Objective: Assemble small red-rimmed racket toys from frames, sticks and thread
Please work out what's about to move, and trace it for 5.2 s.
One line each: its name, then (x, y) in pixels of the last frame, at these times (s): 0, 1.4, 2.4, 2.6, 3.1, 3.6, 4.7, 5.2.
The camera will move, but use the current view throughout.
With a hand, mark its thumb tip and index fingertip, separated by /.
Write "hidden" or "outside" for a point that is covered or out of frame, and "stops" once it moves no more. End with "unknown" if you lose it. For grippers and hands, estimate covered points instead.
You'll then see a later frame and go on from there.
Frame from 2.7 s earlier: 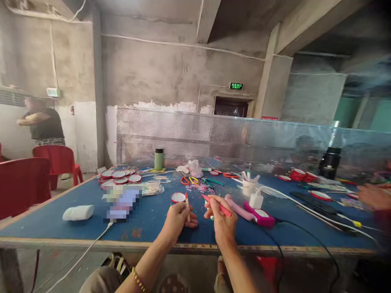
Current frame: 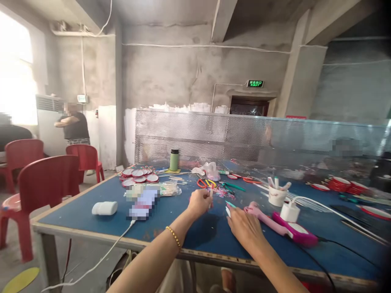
wooden stick with red tip: (211, 198) (210, 196) (212, 203) (212, 205) (208, 214) (209, 214) stops
white marker with green end: (229, 212) (240, 195) (236, 202) (236, 203) (239, 221) (240, 224) (237, 229) (235, 228)
left hand: (209, 198)/(211, 204) (211, 201)/(212, 204) (215, 208)/(218, 210) (216, 210)/(217, 212) (212, 218)/(213, 227) (212, 221)/(215, 223) (215, 221)/(214, 233) (215, 221)/(214, 233)
right hand: (231, 215)/(226, 206) (234, 189)/(233, 193) (229, 193)/(226, 198) (229, 196)/(228, 202) (228, 212)/(225, 216) (230, 212)/(225, 211) (227, 216)/(221, 216) (226, 217)/(220, 217)

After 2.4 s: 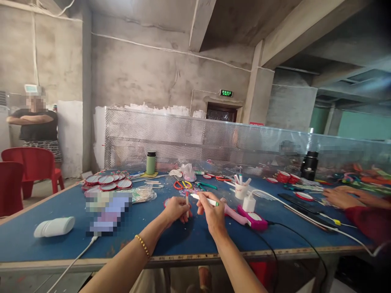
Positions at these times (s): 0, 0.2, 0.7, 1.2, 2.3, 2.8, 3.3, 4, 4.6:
wooden stick with red tip: (187, 203) (187, 205) (182, 214) (183, 214) stops
white marker with green end: (205, 199) (205, 201) (205, 217) (207, 218) (203, 222) stops
left hand: (190, 208)/(192, 209) (190, 209)/(191, 211) (186, 218)/(187, 226) (185, 220)/(188, 222) (188, 220)/(187, 232) stops
right hand: (201, 192)/(199, 196) (201, 194)/(200, 200) (199, 210)/(196, 214) (201, 209)/(197, 209) (198, 214)/(193, 215) stops

